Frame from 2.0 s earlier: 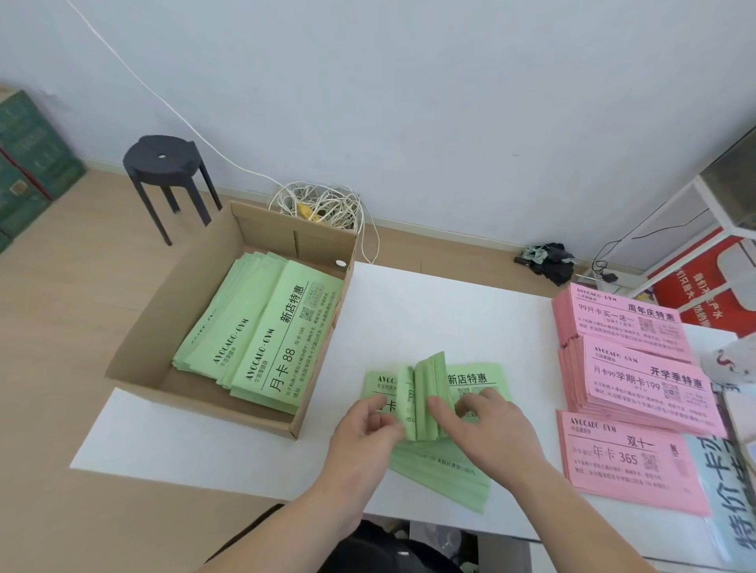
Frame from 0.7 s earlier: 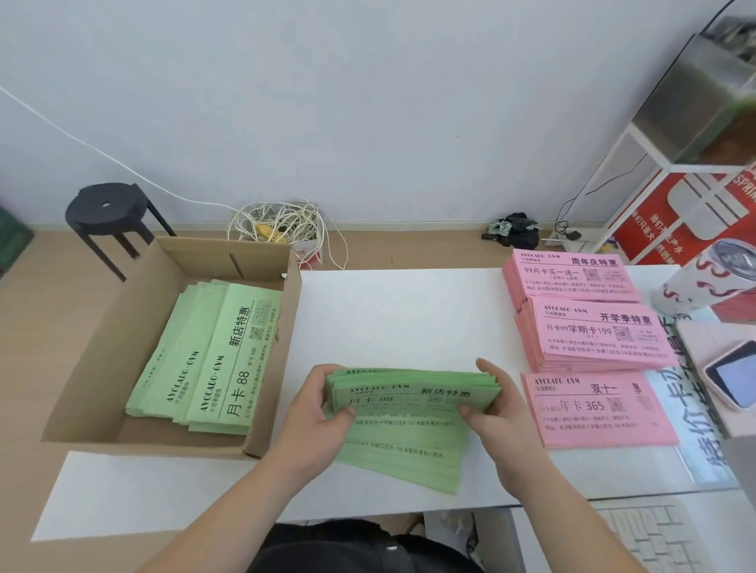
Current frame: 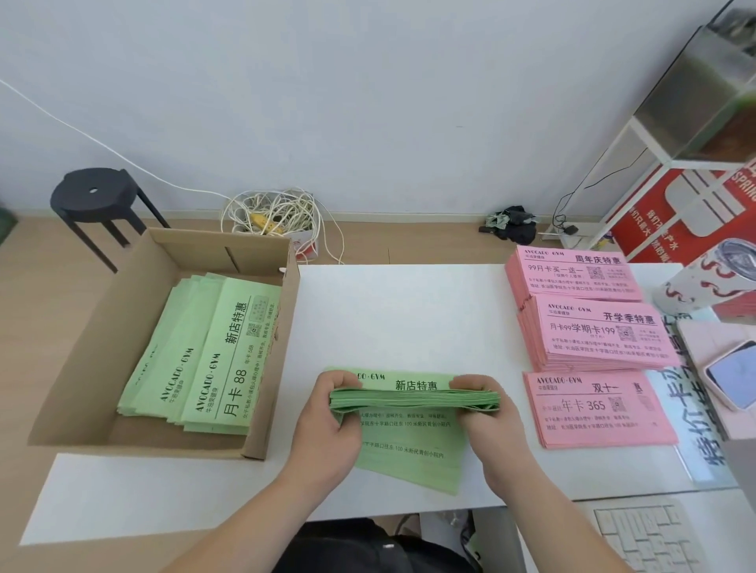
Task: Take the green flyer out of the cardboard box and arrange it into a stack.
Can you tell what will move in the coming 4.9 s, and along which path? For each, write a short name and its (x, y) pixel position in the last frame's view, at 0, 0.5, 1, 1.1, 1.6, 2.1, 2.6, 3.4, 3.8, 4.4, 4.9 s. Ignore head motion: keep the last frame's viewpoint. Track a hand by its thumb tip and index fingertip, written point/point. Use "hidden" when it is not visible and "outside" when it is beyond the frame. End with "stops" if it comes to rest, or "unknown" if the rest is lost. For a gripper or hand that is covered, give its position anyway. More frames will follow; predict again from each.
bundle of green flyers: (413, 401) (423, 322) (424, 312) (430, 299) (428, 295) (433, 296) (429, 293) (454, 279) stops
bundle of green flyers: (408, 447) (408, 447) (408, 447) (408, 447) (408, 447) (408, 447) (408, 447) (408, 447) (395, 420) (400, 422) (405, 420)
left hand: (348, 413)/(359, 385) (371, 323)/(377, 300) (378, 299)/(375, 284) (385, 286)/(381, 271) (414, 301)/(389, 251) (408, 307)/(418, 248) (387, 291)/(379, 268) (394, 279)/(397, 257) (346, 378)/(346, 352) (374, 459)/(382, 418) (328, 434)/(324, 408)
right hand: (464, 416)/(456, 384) (474, 336)/(475, 308) (476, 315)/(474, 301) (481, 297)/(479, 283) (450, 301)/(466, 249) (454, 308)/(444, 243) (443, 309)/(444, 243) (419, 289)/(422, 263) (387, 375)/(393, 349) (383, 409)/(400, 416) (371, 423)/(411, 400)

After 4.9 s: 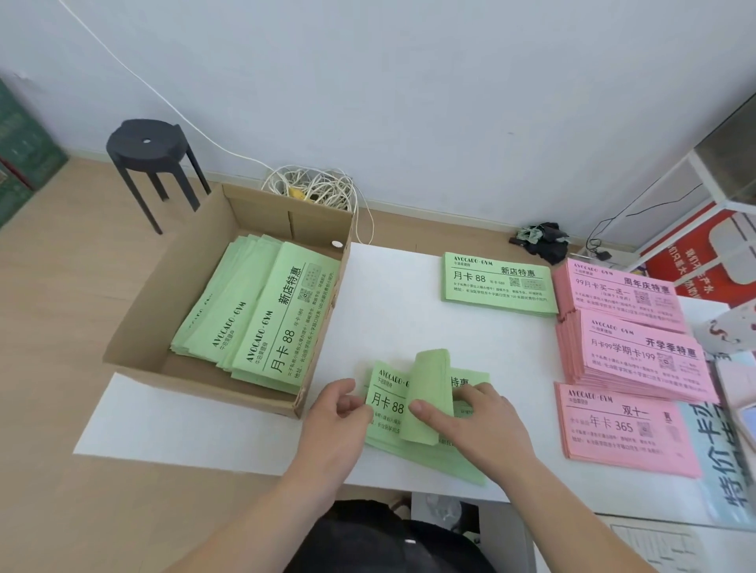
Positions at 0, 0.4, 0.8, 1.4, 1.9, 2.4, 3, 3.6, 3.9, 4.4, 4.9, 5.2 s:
bundle of green flyers: (430, 408) (424, 402) (425, 406) (429, 401) (455, 373) (447, 371) (449, 370) (474, 311) (492, 280) stops
left hand: (368, 404)/(366, 379) (413, 474)/(412, 400) (361, 409)/(360, 393) (385, 397)/(392, 372) (389, 374)/(395, 365) (401, 373)/(409, 353) (394, 362)/(401, 341) (411, 303)/(417, 289) (438, 271)/(442, 234) (448, 267)/(453, 244) (463, 296)/(449, 245) (460, 292)/(449, 255)
right hand: (415, 399)/(447, 388) (414, 396)/(445, 391) (419, 393)/(449, 387) (436, 421)/(437, 406) (516, 392)/(517, 377) (496, 396)/(502, 369) (478, 378)/(501, 364) (532, 336)/(530, 311) (553, 295)/(552, 265) (543, 289)/(534, 272) (490, 305)/(480, 239) (489, 304)/(477, 253)

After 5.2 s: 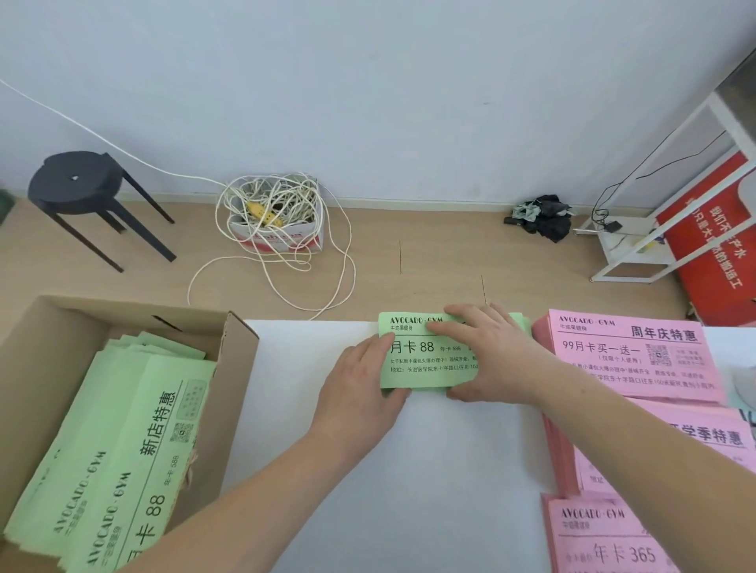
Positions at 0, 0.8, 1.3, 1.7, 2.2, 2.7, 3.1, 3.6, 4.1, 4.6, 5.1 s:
bundle of green flyers: (442, 351) (455, 356) (466, 360) stops
bundle of green flyers: (144, 455) (144, 455) (144, 455) (144, 455) (144, 455) (144, 455) (144, 455) (144, 455) (144, 455) (158, 472) (153, 457)
left hand: (405, 382)/(387, 328) (414, 392)/(393, 337) (486, 519)/(512, 508) outside/(584, 548) (563, 485)/(579, 452) (573, 501)/(600, 473) (560, 509)/(586, 456) (520, 493)/(542, 443) (125, 552)/(141, 521) (94, 508)/(95, 454) (84, 572)/(116, 501)
right hand: (446, 394)/(426, 318) (460, 403)/(447, 314) (556, 491)/(556, 473) (611, 537)/(606, 524) (600, 505)/(585, 374) (598, 496)/(577, 388) (577, 516)/(577, 398) (551, 472)/(551, 406) (197, 439)/(192, 407) (136, 447)/(154, 417) (106, 454)/(119, 406)

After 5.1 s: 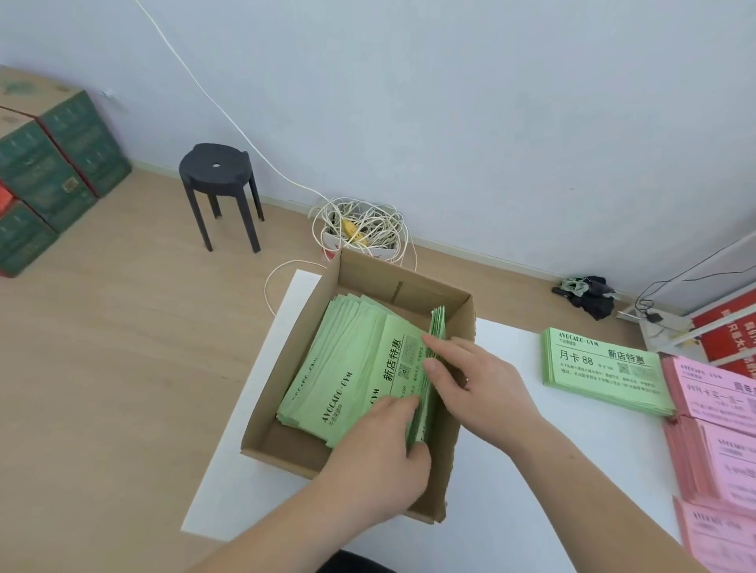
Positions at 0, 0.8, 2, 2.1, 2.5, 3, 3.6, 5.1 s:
bundle of green flyers: (428, 376) (581, 453) (563, 511) (560, 510) (558, 508) (555, 507) (560, 511) (590, 500)
left hand: (421, 431)/(420, 395) (546, 438)/(581, 411) outside (529, 558)/(566, 572) (504, 521)/(502, 473) (483, 525)/(488, 481) (506, 530)/(516, 488) (521, 495)/(527, 471)
right hand: (428, 359)/(421, 332) (602, 431)/(589, 388) (569, 500)/(575, 471) (567, 498)/(574, 475) (577, 492)/(572, 477) (556, 505)/(564, 479) (564, 502)/(563, 488) (640, 526)/(654, 503)

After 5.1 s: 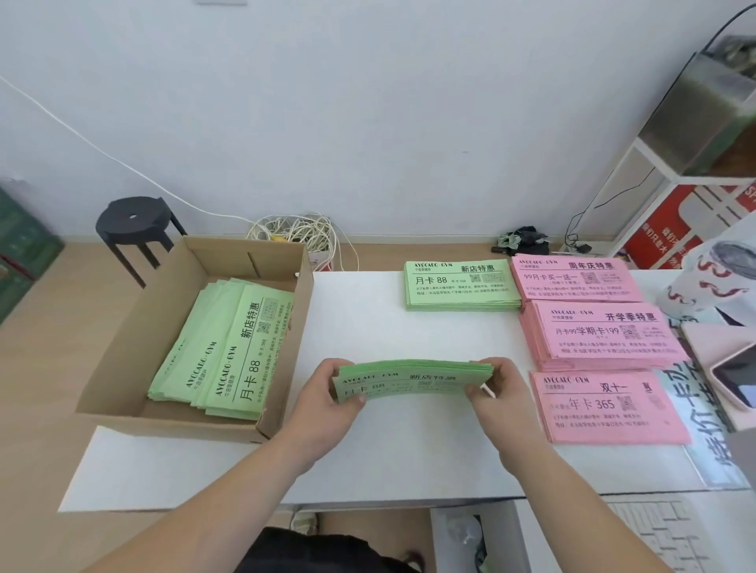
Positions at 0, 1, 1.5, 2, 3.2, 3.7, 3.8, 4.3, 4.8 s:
bundle of green flyers: (412, 379) (431, 324) (456, 268) (449, 277) (450, 280) (458, 284) stops
bundle of green flyers: (248, 348) (248, 348) (248, 348) (248, 348) (248, 348) (248, 348) (248, 348) (257, 356) (282, 358)
left hand: (360, 395)/(359, 372) (374, 319)/(374, 307) (413, 267)/(414, 251) (433, 300)/(409, 254) (426, 302)/(411, 266) (375, 277)/(374, 256) (338, 279)/(341, 261) (204, 349)/(206, 331) (240, 358)/(243, 337)
right hand: (469, 393)/(471, 369) (467, 344)/(475, 326) (500, 260)/(505, 242) (455, 301)/(446, 237) (442, 309)/(427, 250) (384, 276)/(383, 254) (350, 268)/(349, 254) (252, 301)/(243, 297) (278, 312)/(246, 315)

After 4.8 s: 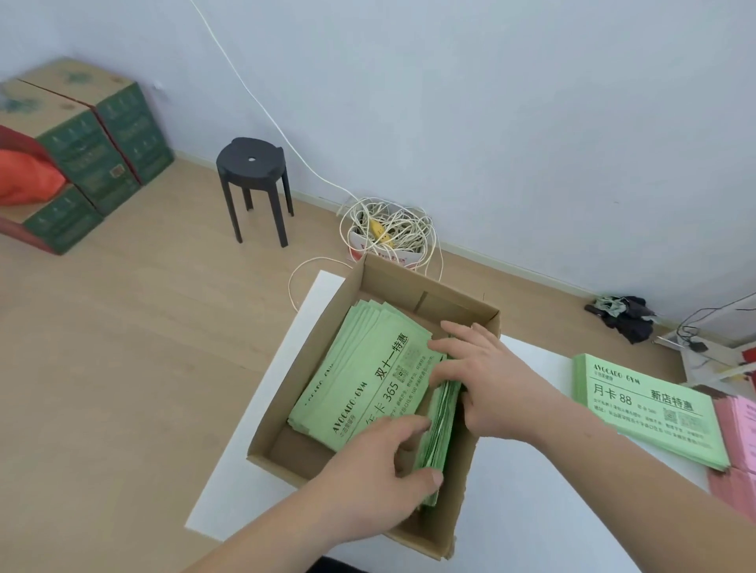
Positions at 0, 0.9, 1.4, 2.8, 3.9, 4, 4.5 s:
bundle of green flyers: (439, 437) (513, 396) (589, 562) (582, 554) (585, 558) (584, 551) (580, 551)
left hand: (440, 465)/(430, 421) (488, 371)/(477, 328) (586, 524)/(580, 473) (530, 564)/(544, 523) outside/(571, 555) outside outside/(547, 537)
right hand: (465, 395)/(422, 380) (552, 369)/(547, 322) outside/(659, 532) (589, 556)/(643, 513) (621, 564)/(641, 513) (604, 568)/(640, 511) (606, 566)/(643, 515)

